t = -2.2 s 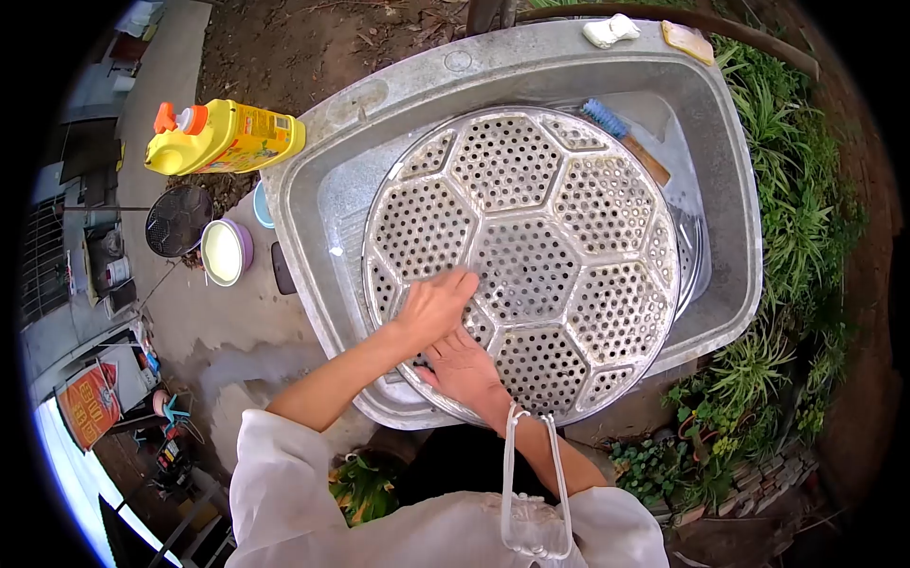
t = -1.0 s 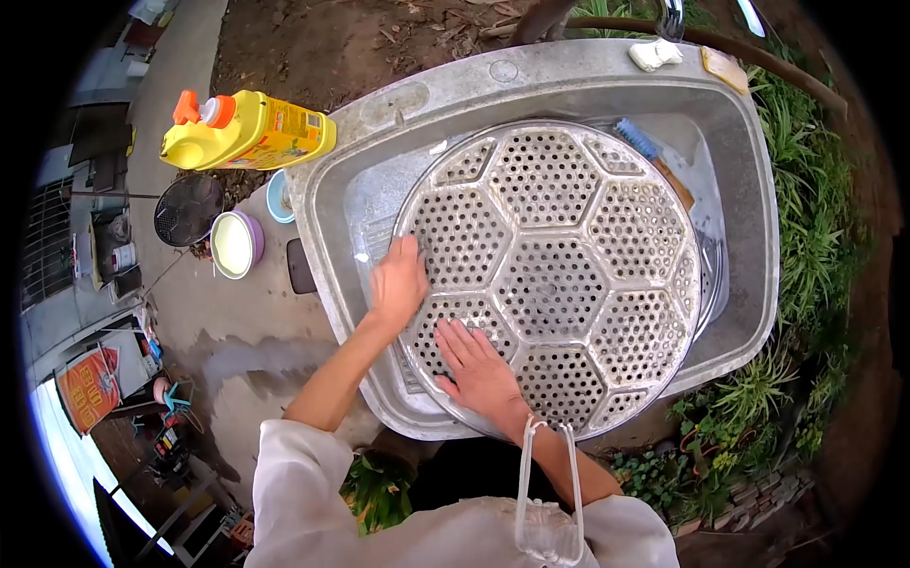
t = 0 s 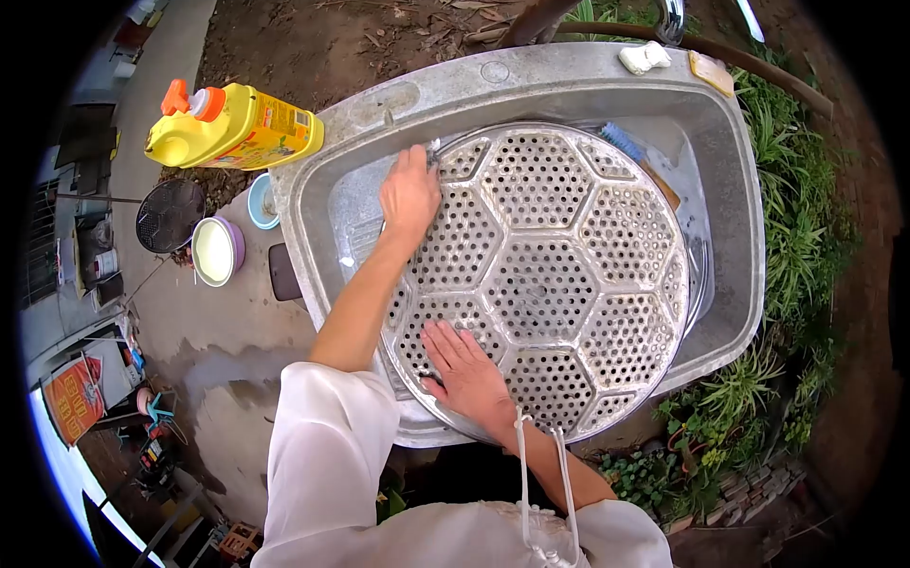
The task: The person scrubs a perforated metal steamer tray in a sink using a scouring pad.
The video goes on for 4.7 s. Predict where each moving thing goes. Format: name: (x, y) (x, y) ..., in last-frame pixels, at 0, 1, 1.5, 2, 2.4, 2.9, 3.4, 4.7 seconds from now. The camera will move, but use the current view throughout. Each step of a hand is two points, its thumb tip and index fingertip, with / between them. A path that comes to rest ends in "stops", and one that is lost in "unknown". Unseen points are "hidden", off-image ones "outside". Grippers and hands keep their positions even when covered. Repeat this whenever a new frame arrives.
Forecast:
round perforated metal steamer tray: (540, 291) (537, 290) (536, 290) (536, 291) (544, 297) (539, 327) (540, 303) (538, 291)
steel wool scouring pad: (429, 160) (476, 280) (526, 203) (578, 255) (441, 199) (426, 363) (433, 395) (397, 293)
left hand: (432, 167)/(420, 162) (473, 289)/(471, 284) (517, 213)/(523, 212) (566, 267)/(571, 263) (453, 204)/(439, 187) (432, 374)/(419, 360) (445, 399)/(423, 388) (397, 306)/(389, 295)
right hand: (426, 383)/(428, 338) (424, 378)/(426, 335) (423, 376)/(425, 332) (421, 379)/(421, 339) (511, 360)/(526, 319) (692, 256)/(687, 266) (476, 383)/(491, 329) (461, 383)/(465, 330)

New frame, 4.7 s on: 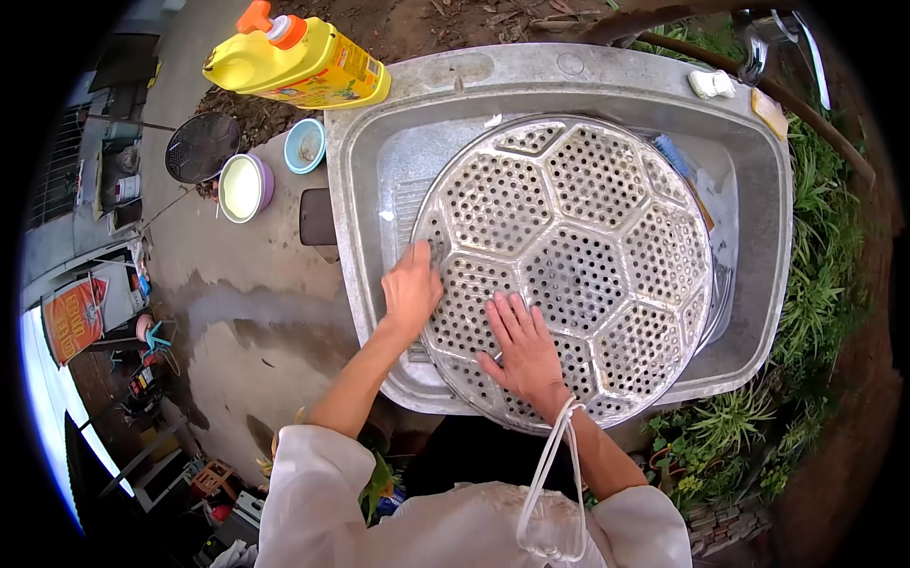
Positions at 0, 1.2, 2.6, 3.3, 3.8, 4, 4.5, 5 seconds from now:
steel wool scouring pad: (434, 254) (494, 241) (564, 237) (553, 200) (463, 201) (498, 127) (493, 154) (542, 221)
left hand: (431, 267)/(426, 254) (487, 254)/(486, 244) (549, 240)/(557, 239) (538, 206)/(546, 199) (464, 196)/(464, 187) (491, 138)/(493, 128) (476, 162)/(480, 149) (524, 215)/(530, 209)
right hand: (481, 354)/(494, 302) (476, 347)/(493, 297) (476, 342)/(493, 294) stops

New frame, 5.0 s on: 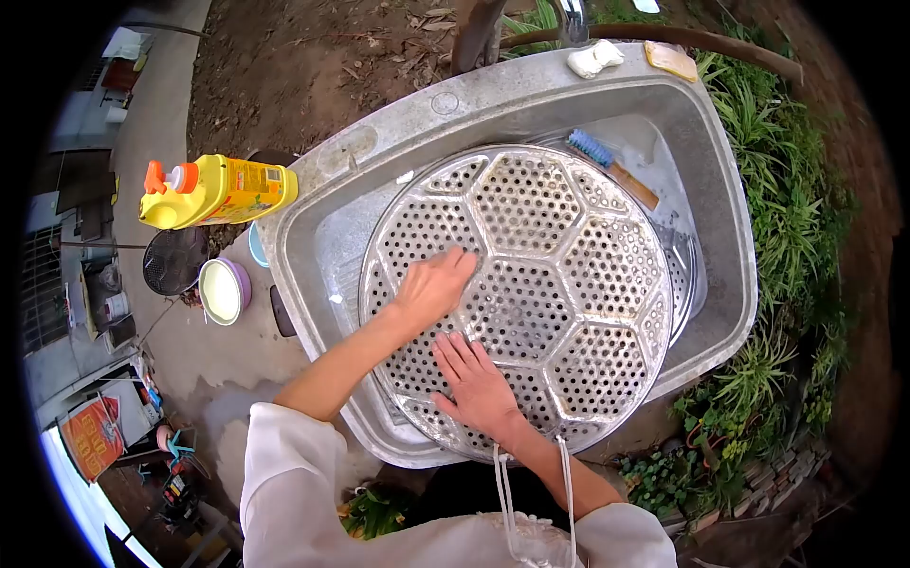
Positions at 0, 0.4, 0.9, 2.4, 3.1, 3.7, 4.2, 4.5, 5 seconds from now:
round perforated metal steamer tray: (516, 308) (512, 315) (507, 325) (508, 323) (500, 316) (504, 314) stops
steel wool scouring pad: (471, 264) (444, 234) (404, 276) (379, 352) (390, 343) (425, 210) (465, 216) (469, 207) (460, 281)
left hand: (452, 264)/(455, 257) (435, 245)/(439, 239) (408, 286)/(398, 271) (382, 363)/(373, 356) (384, 339)/(378, 329) (421, 226)/(418, 218) (458, 231)/(460, 224) (466, 223)/(463, 213) (448, 296)/(448, 283)

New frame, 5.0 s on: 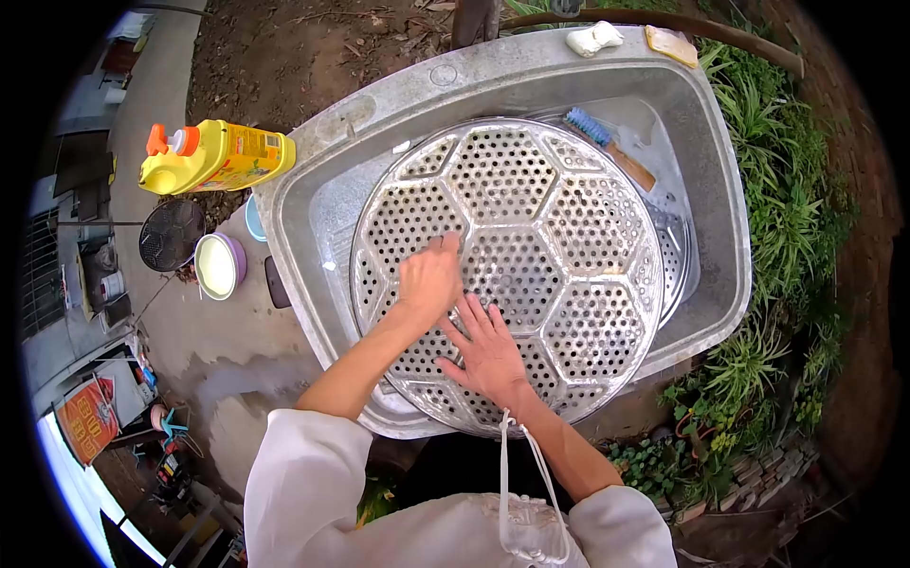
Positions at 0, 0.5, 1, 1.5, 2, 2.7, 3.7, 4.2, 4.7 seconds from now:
steel wool scouring pad: (456, 247) (412, 265) (400, 182) (428, 161) (456, 152) (352, 238) (390, 169) (430, 198) (397, 186)
left hand: (444, 261)/(445, 248) (406, 276)/(406, 267) (394, 195)/(393, 185) (421, 181)/(423, 170) (442, 174)/(446, 164) (348, 246)/(347, 235) (378, 192)/(384, 177) (428, 212)/(431, 201) (390, 200)/(394, 190)

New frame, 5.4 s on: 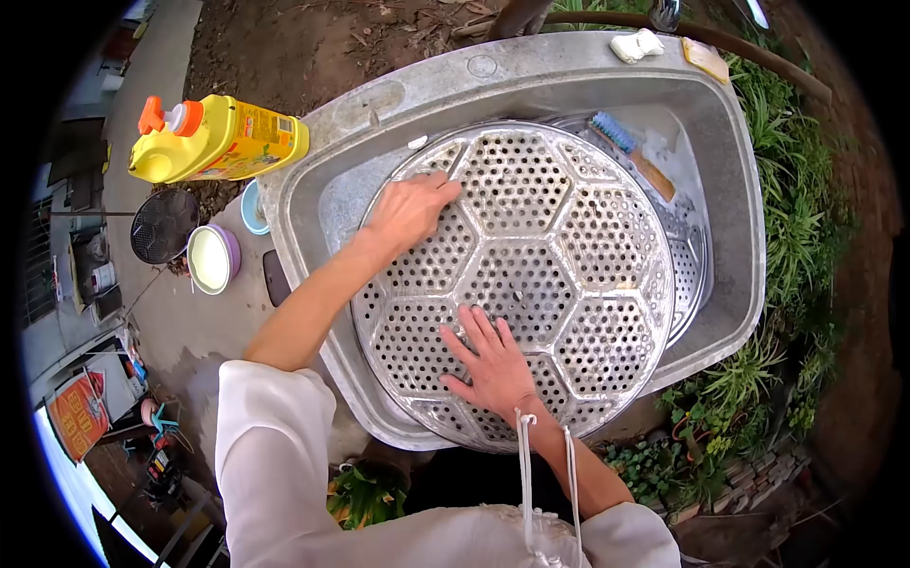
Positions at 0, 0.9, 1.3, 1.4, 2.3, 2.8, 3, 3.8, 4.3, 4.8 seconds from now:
round perforated metal steamer tray: (516, 291) (516, 292) (518, 293) (520, 292) (523, 313) (525, 313) (523, 304) (519, 297) stops
steel wool scouring pad: (445, 192) (413, 234) (473, 211) (451, 155) (409, 239) (425, 355) (406, 379) (386, 339) (363, 254) (385, 237)
left hand: (432, 203)/(445, 194) (408, 244)/(406, 234) (463, 219)/(465, 213) (453, 171)/(452, 163) (411, 243)/(396, 232) (433, 365)/(409, 355) (412, 389)/(395, 377) (388, 342)/(378, 338) (370, 268)/(359, 267) (385, 254)/(378, 244)
right hand: (446, 376)/(445, 326) (445, 376)/(445, 325) (446, 374)/(447, 324) (446, 376)/(446, 325) (684, 301)/(678, 291) (504, 279)/(521, 223) (473, 370)/(487, 318) (456, 363)/(471, 306) stops

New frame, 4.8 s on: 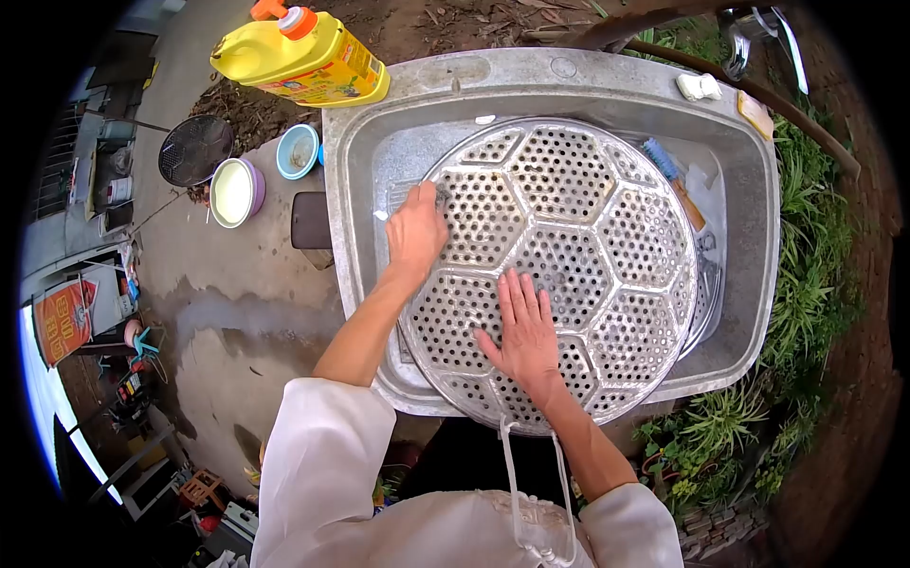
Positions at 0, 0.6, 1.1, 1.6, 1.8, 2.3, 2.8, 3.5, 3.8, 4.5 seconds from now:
steel wool scouring pad: (438, 195) (428, 228) (441, 195) (487, 153) (493, 261) (515, 173) (523, 217) (523, 204) (488, 264) (541, 192)
left hand: (434, 210)/(430, 199) (426, 230)/(420, 216) (439, 200)/(436, 186) (480, 174)/(479, 167) (483, 267)/(487, 257) (502, 181)/(507, 175) (504, 224)/(517, 221) (511, 209)/(524, 205) (482, 261)/(492, 249) (540, 209)/(539, 195)

